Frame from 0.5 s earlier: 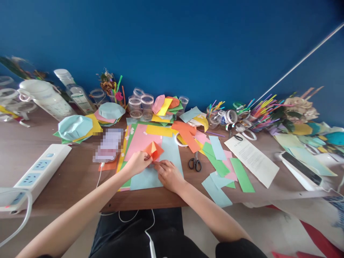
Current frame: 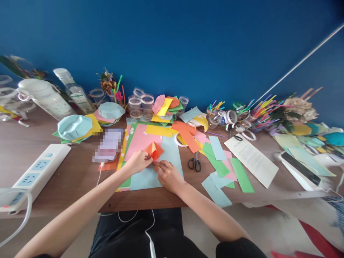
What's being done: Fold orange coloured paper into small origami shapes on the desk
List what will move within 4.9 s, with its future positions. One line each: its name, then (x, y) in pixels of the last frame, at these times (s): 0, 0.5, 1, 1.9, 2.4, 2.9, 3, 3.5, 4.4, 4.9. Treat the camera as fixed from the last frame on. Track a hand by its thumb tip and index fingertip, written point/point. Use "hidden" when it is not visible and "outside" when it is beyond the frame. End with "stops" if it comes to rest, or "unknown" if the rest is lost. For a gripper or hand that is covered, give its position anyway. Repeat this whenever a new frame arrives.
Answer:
left hand: (151, 160)/(149, 164) (151, 157)/(147, 161) (151, 158)/(148, 164) (155, 160)/(149, 164) (152, 161)/(153, 151) (153, 163)/(151, 162) (153, 163)/(150, 164) (152, 162)/(151, 166) (151, 164)/(151, 167) (148, 171)/(154, 167)
right hand: (159, 173)/(152, 168) (159, 174)/(150, 168) (159, 174)/(151, 168) (162, 172)/(155, 171) (166, 166)/(160, 163) (165, 167)/(158, 163) (164, 167)/(158, 163) (160, 171)/(155, 169) (158, 174)/(152, 168) (159, 173)/(153, 168)

